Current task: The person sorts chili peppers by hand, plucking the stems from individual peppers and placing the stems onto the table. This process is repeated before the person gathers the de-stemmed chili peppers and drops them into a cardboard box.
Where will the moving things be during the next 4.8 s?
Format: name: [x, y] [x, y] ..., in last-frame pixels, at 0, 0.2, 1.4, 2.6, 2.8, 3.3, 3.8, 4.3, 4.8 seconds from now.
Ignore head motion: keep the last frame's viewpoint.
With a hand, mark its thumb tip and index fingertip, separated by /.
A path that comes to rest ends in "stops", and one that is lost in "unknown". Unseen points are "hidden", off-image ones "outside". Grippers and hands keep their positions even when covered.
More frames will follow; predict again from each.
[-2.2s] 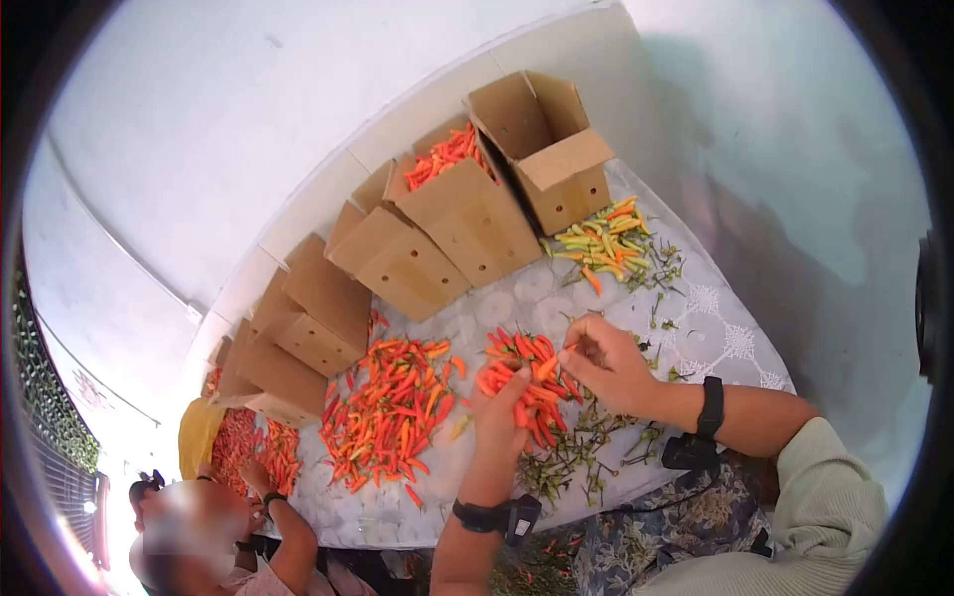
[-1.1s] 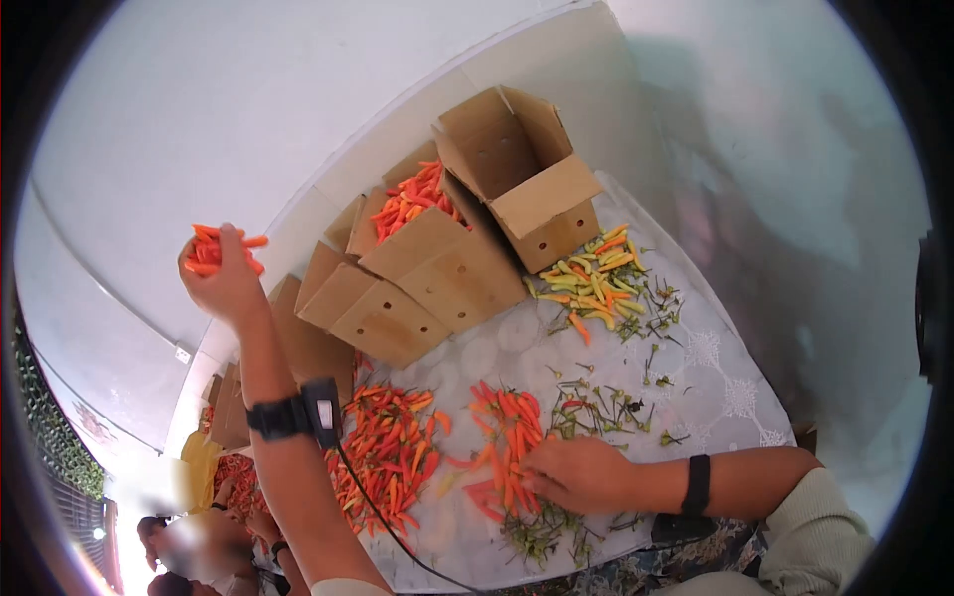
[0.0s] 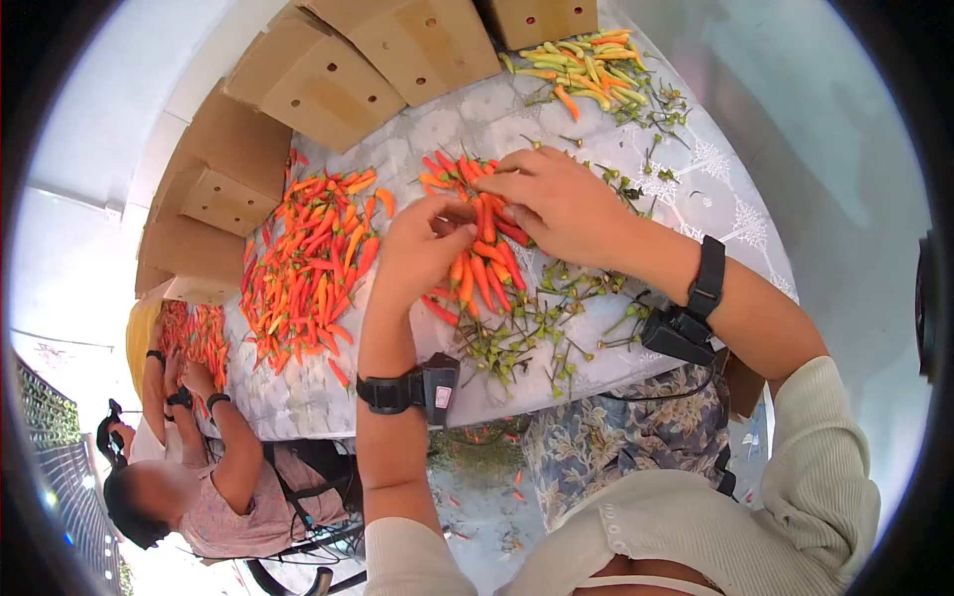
slim orange chili pepper: hidden [512, 218] [469, 227] [409, 210] [394, 205] [457, 236] [442, 214] [456, 231] [431, 235]
orange chili pepper: hidden hidden hidden [491, 243] [495, 243] [484, 210] [468, 217] [464, 248] [431, 221]
left hand: [471, 232]/[469, 215] [455, 218]/[452, 205] [487, 230]/[483, 212] [408, 195]/[421, 188] [412, 201]/[429, 197] [492, 229]/[500, 221] [464, 215]/[469, 204] [479, 247]/[484, 234] [407, 202]/[427, 199]
right hand: [516, 210]/[492, 188] [525, 218]/[516, 203] [510, 243]/[522, 231] [509, 273]/[516, 258] [523, 245]/[526, 229] [508, 227]/[517, 216] [504, 231]/[512, 222] [506, 263]/[508, 259] [513, 354]/[521, 344]

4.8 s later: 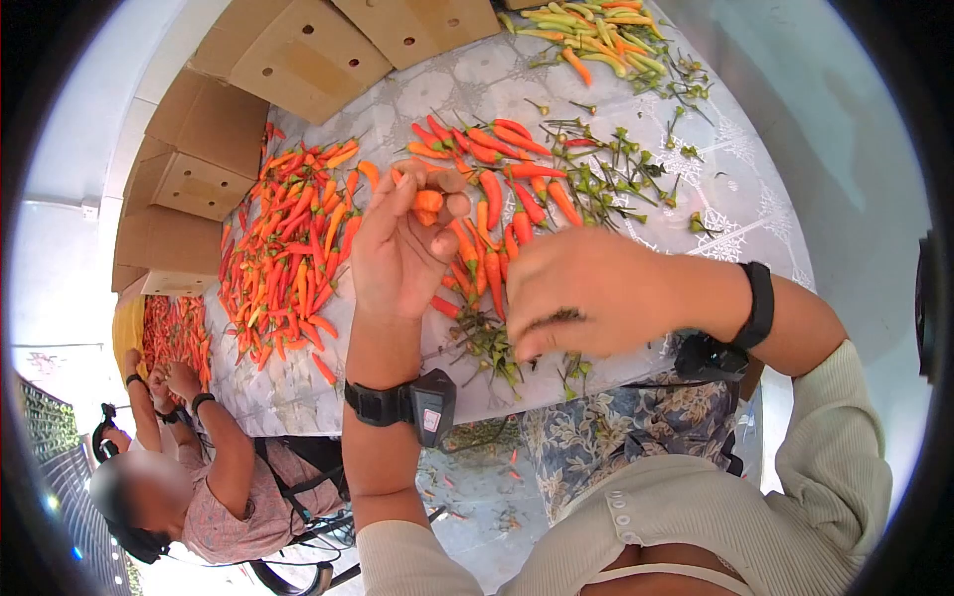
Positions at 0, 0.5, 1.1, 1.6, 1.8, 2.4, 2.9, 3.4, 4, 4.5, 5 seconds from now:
orange chili pepper: [426, 200] [388, 189] [420, 214] [436, 204] [445, 207] [445, 235] [425, 234] [427, 218] [434, 224] [434, 217] hidden
red chili pepper: [528, 203] [503, 204] [472, 206] [473, 198] [476, 202] [456, 200] [416, 204] [442, 204] [451, 212] [447, 206] hidden
yellow-orange chili pepper: hidden hidden hidden hidden hidden hidden hidden [513, 196] [479, 203] [473, 201] [410, 202]
left hand: [396, 177]/[421, 173] [404, 175]/[419, 170] [394, 169]/[426, 167] [465, 190]/[472, 174] [463, 194]/[486, 186] [426, 183]/[463, 194] [404, 176]/[424, 180] [496, 220]/[468, 179] [495, 210]/[487, 188] [471, 203]/[480, 188] [410, 180]/[421, 175]
right hand: [530, 360]/[538, 346] [545, 226]/[526, 213] [525, 209]/[532, 206] [519, 237]/[535, 233] [518, 245]/[531, 236] [523, 297]/[524, 287] [532, 281]/[506, 269] [536, 172]/[537, 165] [514, 243]/[525, 236] [530, 249]/[523, 233] [535, 280]/[514, 267]

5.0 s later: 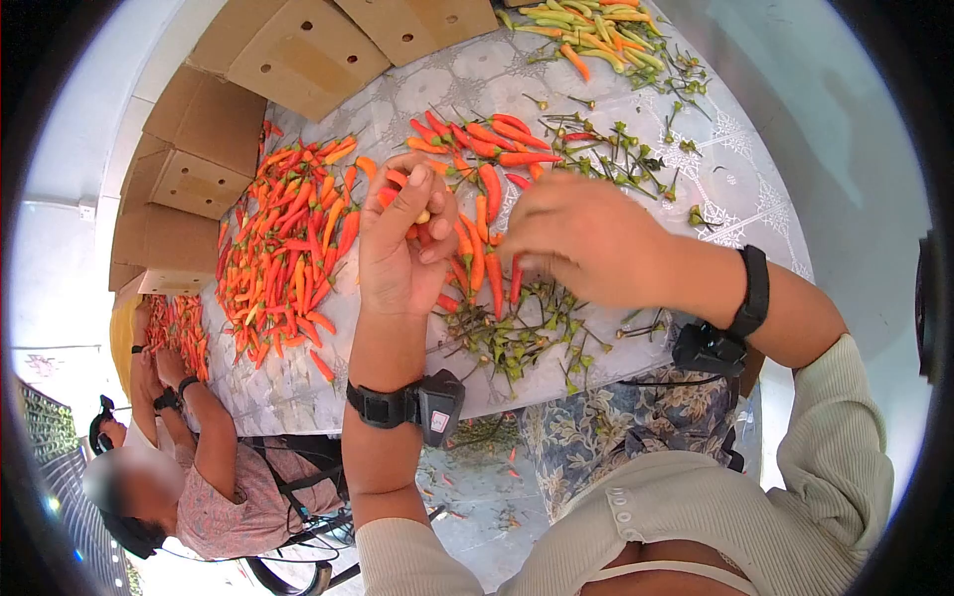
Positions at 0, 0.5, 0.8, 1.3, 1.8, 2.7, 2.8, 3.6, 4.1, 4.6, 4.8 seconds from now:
yellow-orange chili pepper: [408, 194] [406, 185] [443, 182] hidden hidden hidden hidden hidden hidden hidden hidden
red chili pepper: [516, 277] [483, 186] [466, 197] [477, 198] [455, 196] hidden hidden hidden hidden hidden hidden
plump orange chili pepper: hidden hidden hidden hidden hidden [472, 213] [494, 176] [475, 198] [434, 190] hidden hidden
left hand: [408, 171]/[420, 166] [423, 170]/[428, 162] [491, 200]/[480, 175] [472, 193]/[483, 185] [435, 182]/[464, 189] [413, 172]/[416, 167] [447, 185]/[445, 168] [466, 187]/[480, 186] [400, 166]/[437, 174] [436, 179]/[435, 183] [436, 177]/[437, 179]
right hand: [535, 273]/[514, 260] [520, 204]/[514, 189] [515, 214]/[516, 211] [519, 236]/[531, 226] [518, 293]/[505, 277] [510, 238]/[504, 210] [521, 204]/[512, 181] [520, 237]/[525, 229] [519, 286]/[510, 267] [524, 254]/[517, 242] [535, 232]/[513, 219]

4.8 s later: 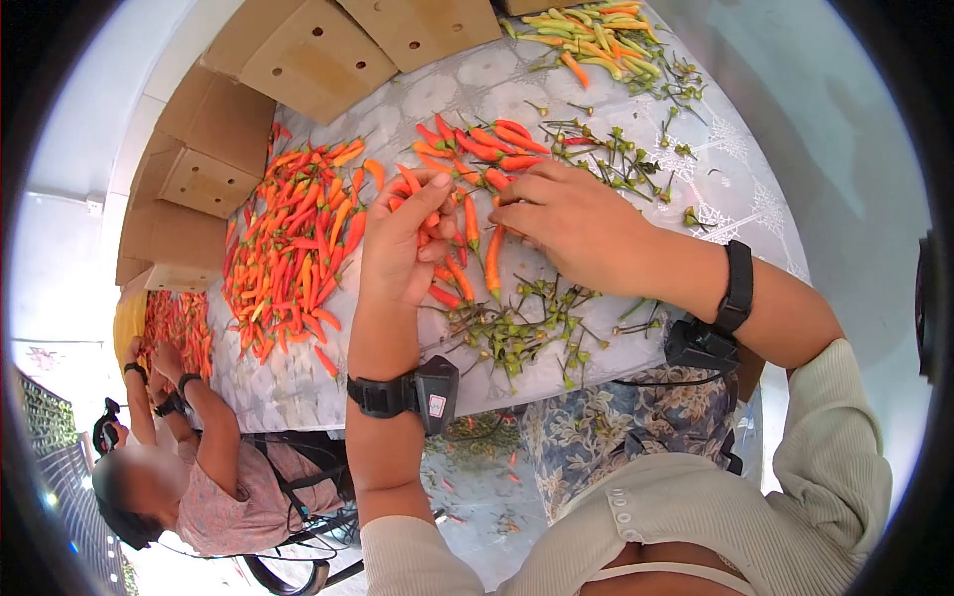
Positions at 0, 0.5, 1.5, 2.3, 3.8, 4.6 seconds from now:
long orange chili pepper: [493, 258] [514, 225] [453, 182] [447, 183] hidden hidden
orange chili pepper: hidden hidden hidden [496, 202] [471, 208] [429, 193]
left hand: [441, 178]/[441, 180] [510, 225]/[505, 211] [452, 188]/[469, 183] [489, 210]/[486, 186] [462, 202]/[482, 201] [448, 184]/[450, 166]
right hand: [534, 231]/[513, 219] [521, 204]/[528, 184] [513, 282]/[513, 268] [519, 217]/[537, 208] [523, 323]/[527, 308] [531, 210]/[520, 202]

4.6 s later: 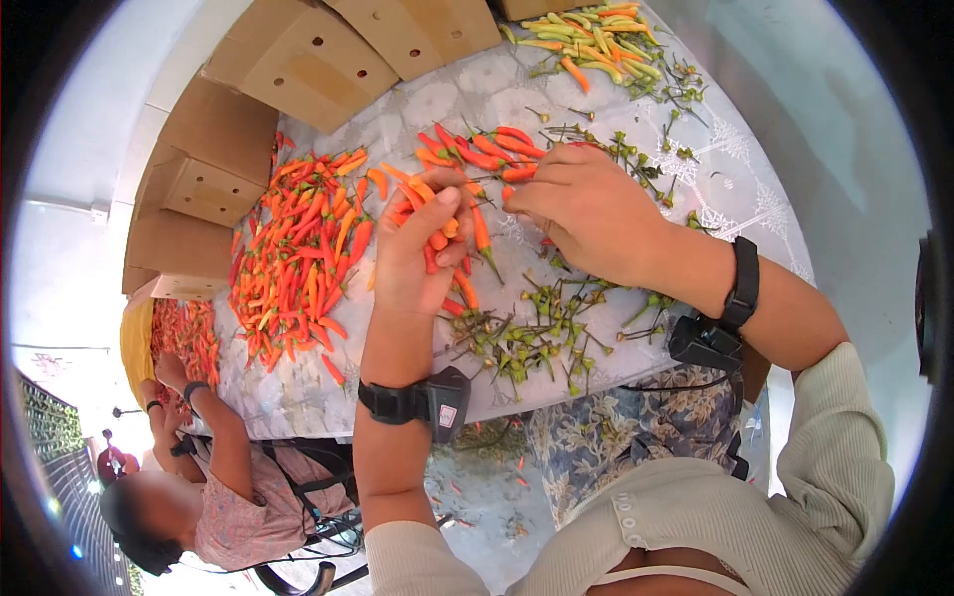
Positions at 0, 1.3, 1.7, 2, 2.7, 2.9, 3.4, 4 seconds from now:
red-orange chili pepper: [508, 195] [485, 204] [479, 203] [400, 182] [413, 187] hidden hidden hidden
red chili pepper: hidden hidden hidden hidden [572, 246] [523, 170] [474, 199] [481, 229]
left hand: [449, 194]/[452, 176] [475, 203]/[488, 205] [463, 200]/[485, 205] [377, 185]/[406, 185] [412, 192]/[425, 181] [427, 188]/[436, 181] [480, 200]/[476, 187] [475, 217]/[490, 208]
right hand: [533, 219]/[522, 211] [522, 253]/[528, 245] [518, 253]/[528, 241] [521, 342]/[504, 312] [587, 252]/[589, 223] [545, 201]/[550, 182] [519, 231]/[528, 219] [526, 269]/[524, 253]

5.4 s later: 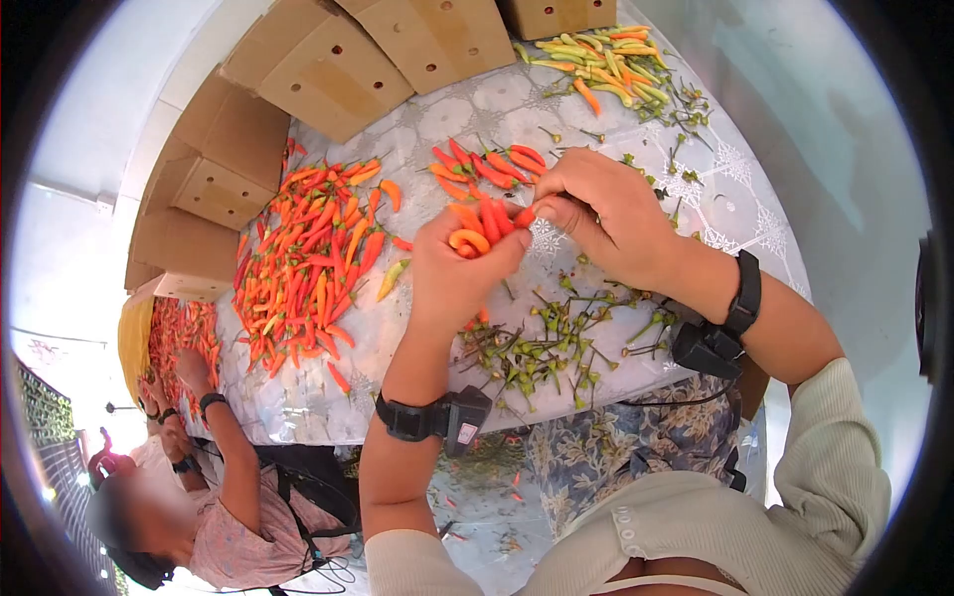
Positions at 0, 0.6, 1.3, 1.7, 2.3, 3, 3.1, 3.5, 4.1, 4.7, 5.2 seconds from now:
slim red-orange chili pepper: [522, 219] [498, 208] [500, 226] [491, 227] [435, 204] hidden hidden hidden hidden hidden hidden
orange chili pepper: hidden [544, 188] [544, 188] [544, 188] [529, 191] [509, 195] [505, 199] [498, 211] [501, 223] [449, 212] [467, 210]
left hand: [529, 234]/[515, 215] [502, 220]/[497, 209] [491, 222]/[501, 219] [471, 219]/[493, 225] [415, 208]/[448, 192] [504, 212]/[499, 208] [505, 214]/[500, 210] [499, 219]/[494, 199] [499, 215]/[506, 216] [449, 212]/[456, 196] [470, 210]/[479, 201]
right hand: [541, 216]/[550, 202] [531, 246]/[550, 244] [538, 258]/[537, 245] [539, 281]/[535, 273] [552, 224]/[555, 212] [545, 209]/[548, 193] [543, 222]/[545, 204] [542, 237]/[543, 216] [538, 269]/[537, 250] [552, 231]/[561, 212] [557, 192]/[564, 181]

